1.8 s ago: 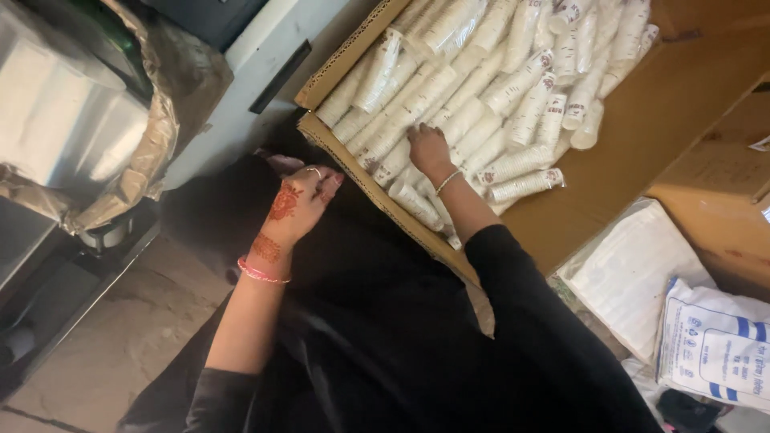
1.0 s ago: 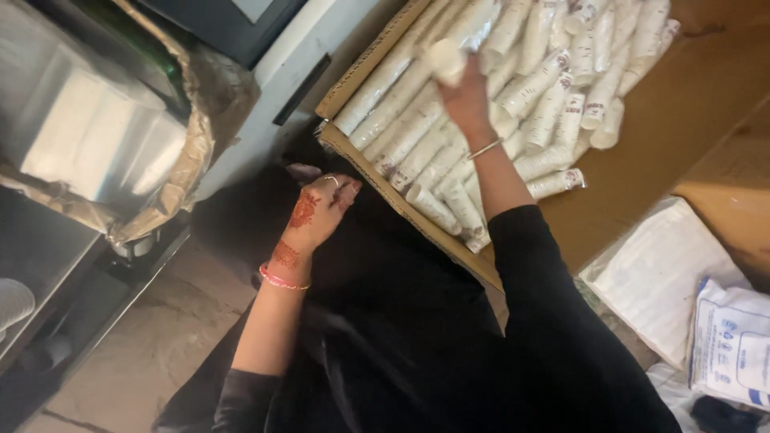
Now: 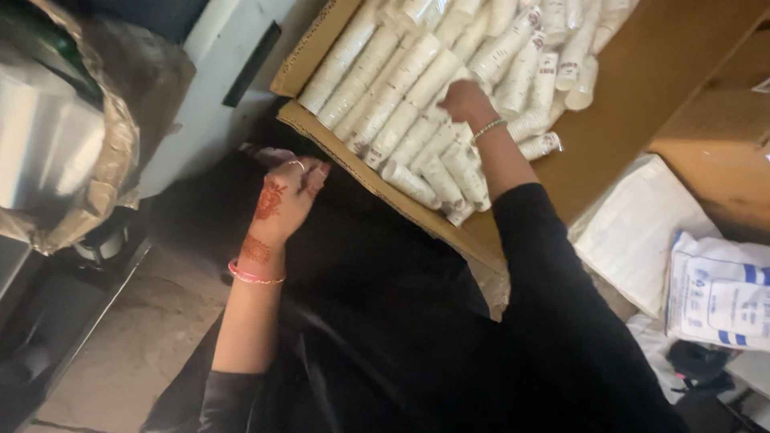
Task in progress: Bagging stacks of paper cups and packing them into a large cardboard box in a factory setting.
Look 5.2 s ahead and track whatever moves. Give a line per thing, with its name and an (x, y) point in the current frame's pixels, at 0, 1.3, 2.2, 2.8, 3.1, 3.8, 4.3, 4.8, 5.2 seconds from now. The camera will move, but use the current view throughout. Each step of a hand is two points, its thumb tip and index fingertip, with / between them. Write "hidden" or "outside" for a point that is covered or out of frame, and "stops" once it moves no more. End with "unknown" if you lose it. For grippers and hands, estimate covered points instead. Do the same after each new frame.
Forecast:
wrapped paper cup stack: (467, 7) outside outside (450, 16) (450, 16) (450, 16) (450, 16) hidden hidden
wrapped paper cup stack: (502, 14) (502, 14) outside outside outside (492, 41) stops
wrapped paper cup stack: outside outside outside outside outside outside (372, 56) (354, 91) (354, 91)
right hand: (437, 108)/(453, 115) (459, 14)/(461, 12) outside (472, 11)/outside (509, 5)/outside (435, 3)/outside (359, 71)/(367, 68) (429, 8)/outside (402, 13)/outside

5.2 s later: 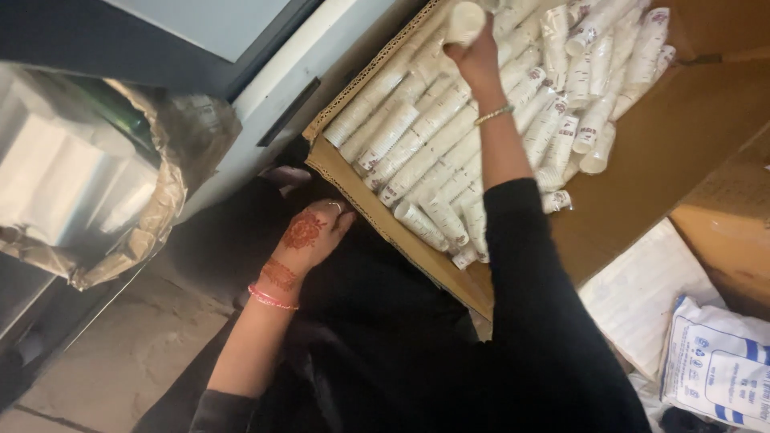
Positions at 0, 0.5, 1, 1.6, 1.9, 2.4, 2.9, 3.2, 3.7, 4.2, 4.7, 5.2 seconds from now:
wrapped paper cup stack: (466, 25) (431, 93) (431, 93) hidden hidden hidden hidden hidden hidden hidden hidden hidden
wrapped paper cup stack: (433, 51) (443, 44) (464, 19) (474, 48) (468, 60) hidden hidden hidden hidden hidden hidden hidden
wrapped paper cup stack: (552, 202) (552, 202) (552, 202) (552, 202) (552, 202) (539, 226) (568, 228) (568, 228) (568, 228) (568, 228) hidden hidden
wrapped paper cup stack: (544, 131) (544, 131) (544, 131) (544, 131) (544, 131) (544, 131) (544, 131) (538, 104) (487, 112) (518, 103) (530, 114) hidden
wrapped paper cup stack: (559, 148) (559, 148) (559, 148) (559, 148) (559, 148) (559, 148) (559, 148) (559, 148) (559, 148) (559, 148) (576, 144) (608, 307)
left hand: (354, 217)/(346, 216) (355, 218)/(349, 216) (354, 218)/(348, 215) (355, 218)/(355, 213) (354, 223)/(349, 220) (351, 225)/(346, 219) (345, 217)/(339, 211) (344, 216)/(339, 210) (341, 219)/(335, 214) (342, 222)/(339, 215) (285, 214)/(272, 213) (296, 211)/(276, 218)
right hand: (440, 64)/(460, 23) (447, 50)/(455, 48) (451, 43)/(470, 8) (439, 77)/(443, 62) (413, 179)/(416, 163) (558, 188)/(563, 192) (495, 120)/(504, 113) (504, 102)/(512, 99) (471, 126)/(497, 97) (508, 111)/(517, 121) (552, 132)/(554, 131) (565, 158)/(566, 159)

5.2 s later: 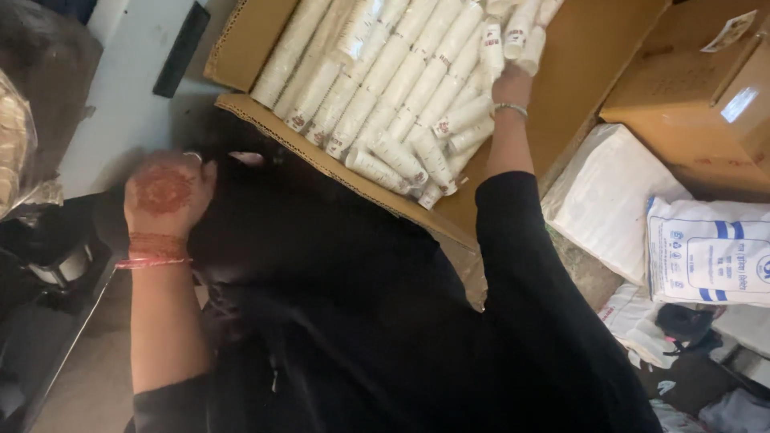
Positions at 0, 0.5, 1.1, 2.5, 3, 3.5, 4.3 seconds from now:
wrapped paper cup stack: (492, 54) (492, 54) (492, 54) (328, 13) (366, 44) outside outside
left hand: (213, 164)/(194, 177) (236, 148)/(216, 158) (233, 149)/(212, 167) (214, 168)/(198, 183) (214, 169)/(198, 183) (210, 168)/(196, 181) (226, 155)/(235, 126)
right hand: (498, 69)/(501, 70) (465, 48)/(463, 50) (441, 110)/(444, 107) (348, 50)/(330, 22) (362, 60)/(373, 63) (331, 14)/outside (459, 57)/(455, 37)

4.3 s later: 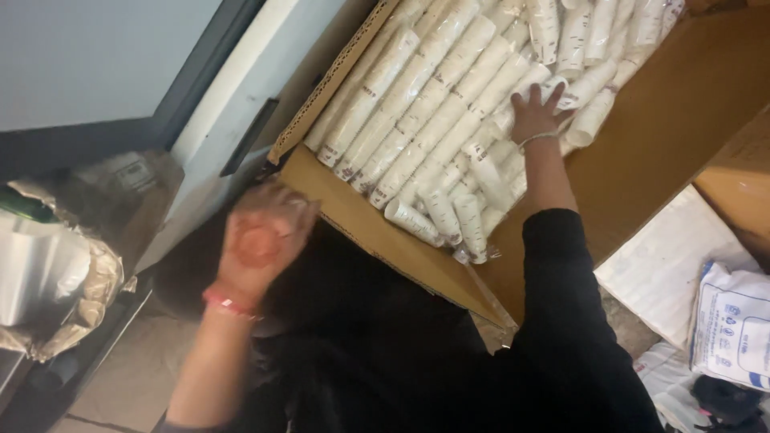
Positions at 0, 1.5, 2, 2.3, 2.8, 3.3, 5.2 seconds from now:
left hand: (277, 223)/(289, 195) (342, 76)/(347, 64) (361, 93)/(364, 80) (351, 95)/(350, 96) (355, 96)/(352, 93) (345, 91)/(341, 87) (344, 90)/(340, 85)

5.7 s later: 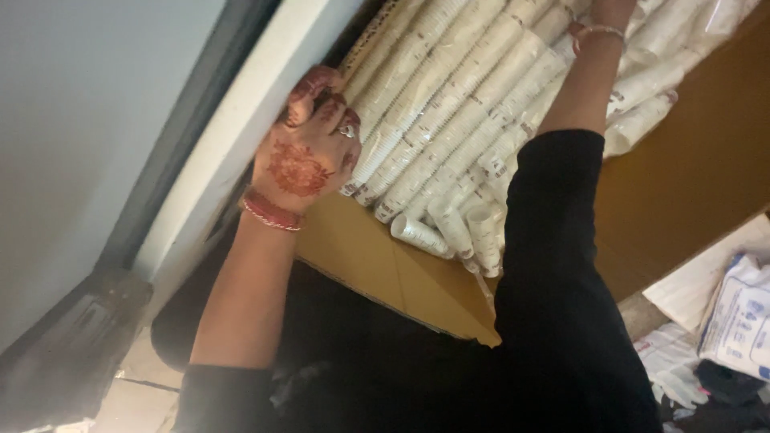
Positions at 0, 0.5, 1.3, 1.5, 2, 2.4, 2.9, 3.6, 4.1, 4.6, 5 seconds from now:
wrapped paper cup stack: hidden hidden hidden (562, 66) (360, 203) stops
left hand: (343, 130)/(338, 128) (350, 129)/(343, 127) (347, 133)/(339, 125) (337, 139)/(336, 129) (287, 216)/(284, 208) (284, 229)/(280, 224) (286, 234)/(282, 228) (286, 232)/(284, 224) (286, 226)/(282, 220) (283, 228)/(280, 217) (285, 226)/(280, 214)

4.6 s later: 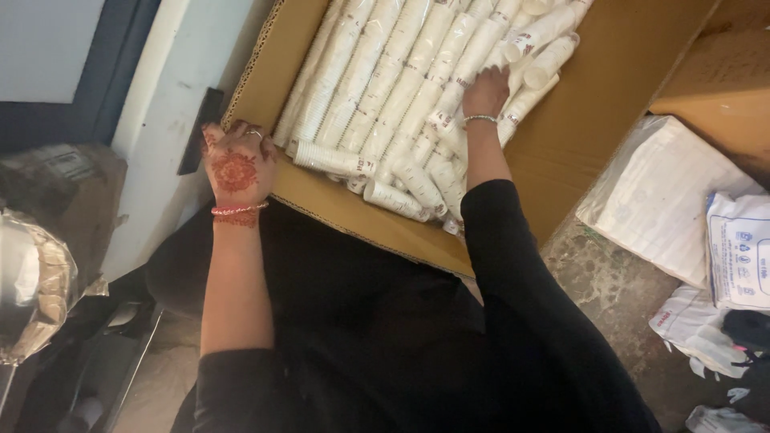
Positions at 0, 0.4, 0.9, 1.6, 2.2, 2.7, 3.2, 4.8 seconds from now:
wrapped paper cup stack: hidden hidden hidden hidden hidden hidden outside (368, 75)
left hand: (263, 140)/(260, 135) (264, 139)/(260, 132) (263, 138)/(261, 138) (266, 138)/(262, 137) (266, 135)/(264, 137) (270, 130)/(268, 126) (266, 138)/(262, 128) (286, 53)/(287, 58)
right hand: (478, 79)/(483, 76) (482, 82)/(483, 74) (489, 97)/(491, 90) (508, 109)/(523, 97) (462, 50)/(467, 51) unknown

